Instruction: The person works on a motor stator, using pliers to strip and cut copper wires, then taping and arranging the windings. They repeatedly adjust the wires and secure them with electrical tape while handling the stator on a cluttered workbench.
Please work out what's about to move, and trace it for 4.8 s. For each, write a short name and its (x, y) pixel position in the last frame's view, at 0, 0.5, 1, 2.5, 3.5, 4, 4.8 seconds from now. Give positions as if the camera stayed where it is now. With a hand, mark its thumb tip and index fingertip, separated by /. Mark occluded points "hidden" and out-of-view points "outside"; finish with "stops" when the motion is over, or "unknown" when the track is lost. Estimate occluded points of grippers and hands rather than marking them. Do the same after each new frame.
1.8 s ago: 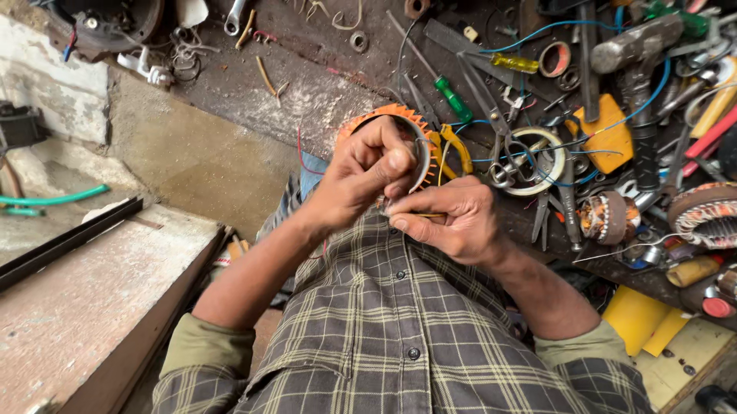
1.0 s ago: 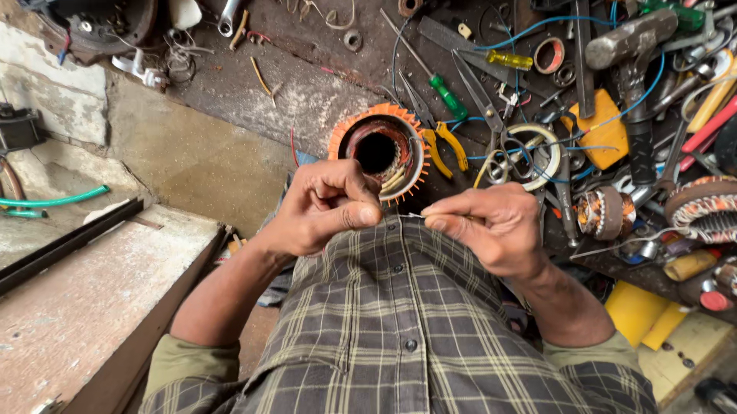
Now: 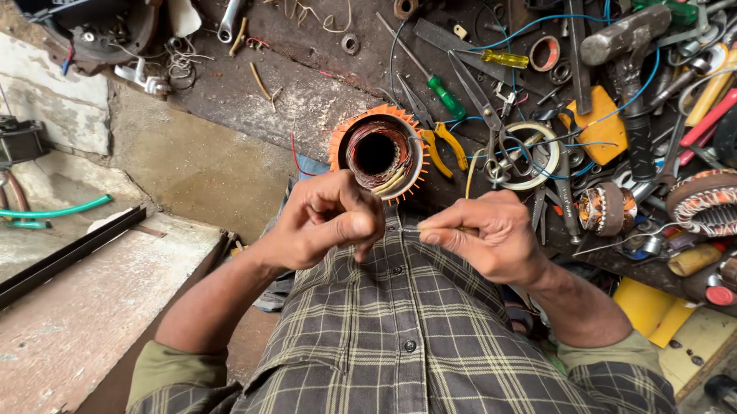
left hand: (363, 226)/(354, 230) (243, 52)/(217, 22) (336, 176)/(328, 164) (392, 191)/(386, 178) (376, 170)/(383, 155) (368, 173)/(370, 176) (387, 186)/(391, 168)
right hand: (429, 236)/(427, 230) (419, 187)/(425, 166) (392, 194)/(380, 182) (397, 186)/(396, 174) (395, 168)/(400, 158) (396, 172)/(402, 163) (406, 172)/(409, 162)

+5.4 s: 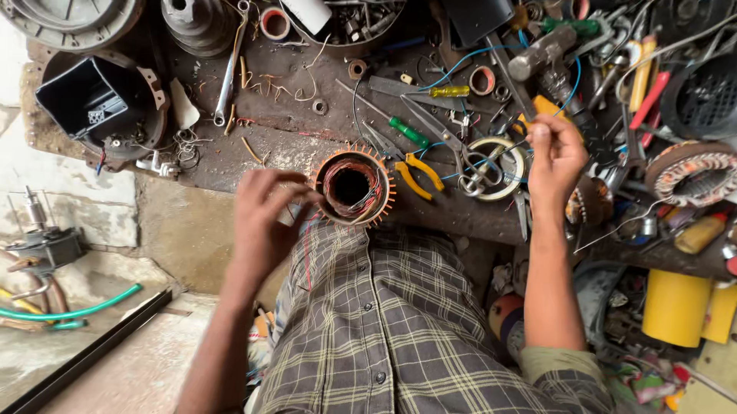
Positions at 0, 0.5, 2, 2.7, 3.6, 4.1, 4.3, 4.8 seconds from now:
motor stator in orange finned housing: (351, 185) (351, 185) (351, 185) (351, 185) (351, 185) (351, 185) (351, 185) (348, 151)
roll of cream tape: (492, 168) (492, 168) (471, 155) (469, 150) (461, 149) stops
dark lead wire: hidden hidden hidden hidden hidden hidden (380, 183) (370, 171)
left hand: (314, 199)/(305, 192) (225, 115)/(217, 112) (250, 152)/(251, 149) (255, 154)/(256, 151) (292, 184)/(291, 181) (316, 200)/(303, 193) (348, 200)/(336, 193) (357, 181)/(344, 177)
right hand: (534, 124)/(534, 116) (494, 175)/(497, 178) (458, 162)/(464, 160) (453, 141)/(463, 147) unknown

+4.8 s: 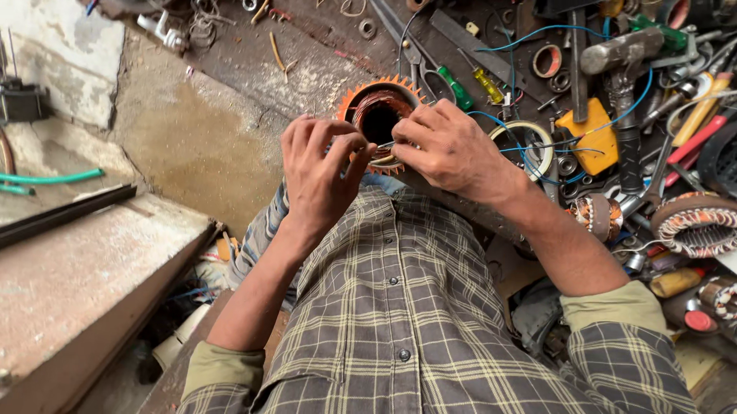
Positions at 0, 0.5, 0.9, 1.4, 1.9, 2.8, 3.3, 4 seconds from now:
short tan insulation sleeve: hidden hidden hidden (395, 162) (398, 155) (395, 162) (286, 150) hidden
left hand: (373, 151)/(361, 143) (383, 154)/(389, 145) (382, 162)/(381, 159) (392, 171)/(370, 171) (395, 170)/(384, 162) (387, 173)/(369, 172) (281, 168)/(264, 169) (384, 155)/(381, 147)

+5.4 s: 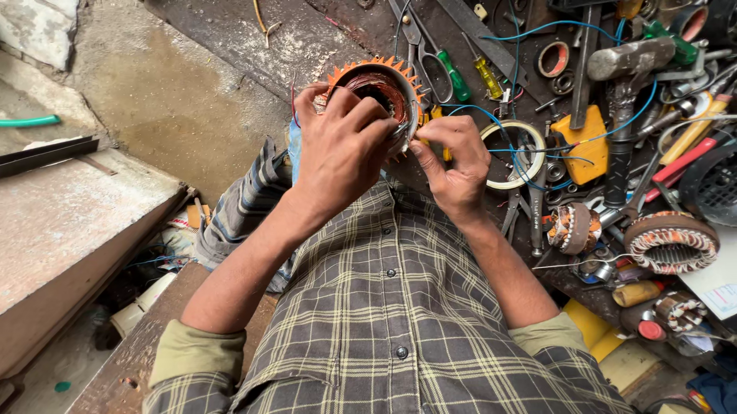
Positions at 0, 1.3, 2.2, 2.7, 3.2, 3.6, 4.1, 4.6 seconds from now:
motor stator in orange finned housing: (374, 106) (380, 106) (368, 124) (335, 120) (330, 115) (322, 119) stops
dark lead wire: (412, 139) (413, 144) (393, 158) (375, 147) (405, 107) (374, 118) (406, 88) (377, 57)
left hand: (399, 138)/(398, 123) (395, 135)/(405, 116) (380, 153)/(389, 134) (353, 156)/(354, 144) (333, 153)/(346, 142) (346, 134)/(353, 127) (339, 142)/(353, 134) (346, 142)/(352, 131)
right hand: (411, 145)/(423, 132) (409, 151)/(421, 149) (397, 167)/(393, 167) (374, 161)/(382, 155) (355, 161)/(342, 173) (364, 156)/(370, 148) (358, 160)/(342, 160) (360, 161)/(360, 164)

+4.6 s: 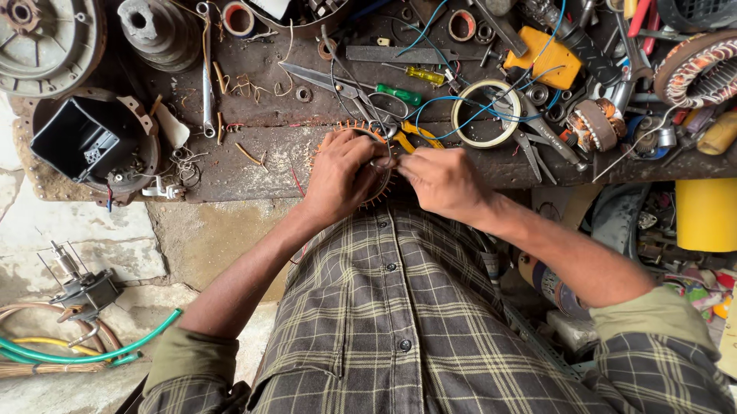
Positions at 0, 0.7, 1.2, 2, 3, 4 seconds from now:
motor stator in orange finned housing: (355, 162) (349, 161) (347, 163) (341, 155) (343, 161) (350, 151)
dark lead wire: (364, 98) (391, 109) (367, 99) (373, 99) (361, 107) (378, 134)
left hand: (385, 166)/(383, 155) (385, 178)/(387, 167) (383, 159)/(374, 155) (375, 171)/(369, 164) (380, 159)/(373, 151) (361, 164)/(347, 154)
right hand: (405, 173)/(408, 175) (402, 182)/(390, 196) (403, 163)/(399, 151) (378, 185)/(363, 195) (392, 160)/(388, 149) (398, 161)/(388, 163)

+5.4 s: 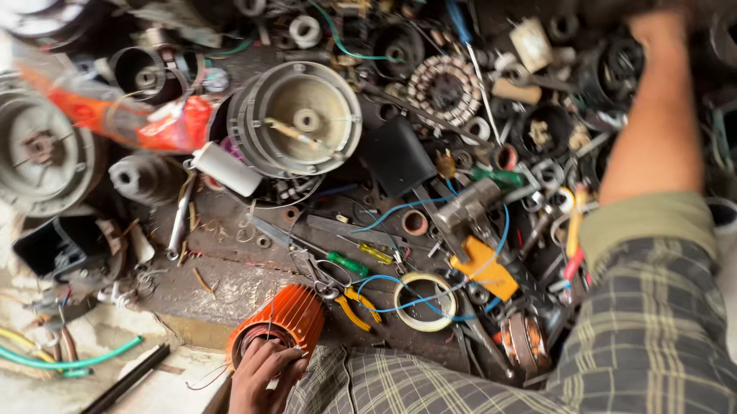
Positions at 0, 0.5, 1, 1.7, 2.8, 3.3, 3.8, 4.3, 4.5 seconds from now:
motor stator in orange finned housing: (276, 328) (275, 345) (243, 359) (230, 366) (241, 354) (238, 363) stops
red-handled pliers: hidden hidden hidden outside (356, 401) (351, 393) (366, 403) (350, 400) (350, 402)
dark lead wire: hidden (293, 277) (254, 297) (226, 317) (235, 309) stops
left hand: (304, 363)/(300, 354) (312, 373)/(303, 362) (281, 392)/(280, 380) (262, 397)/(260, 385) (269, 399)/(276, 387) (270, 402)/(273, 392) (275, 400)/(277, 391) (272, 406)/(272, 393) (273, 408)/(270, 397)

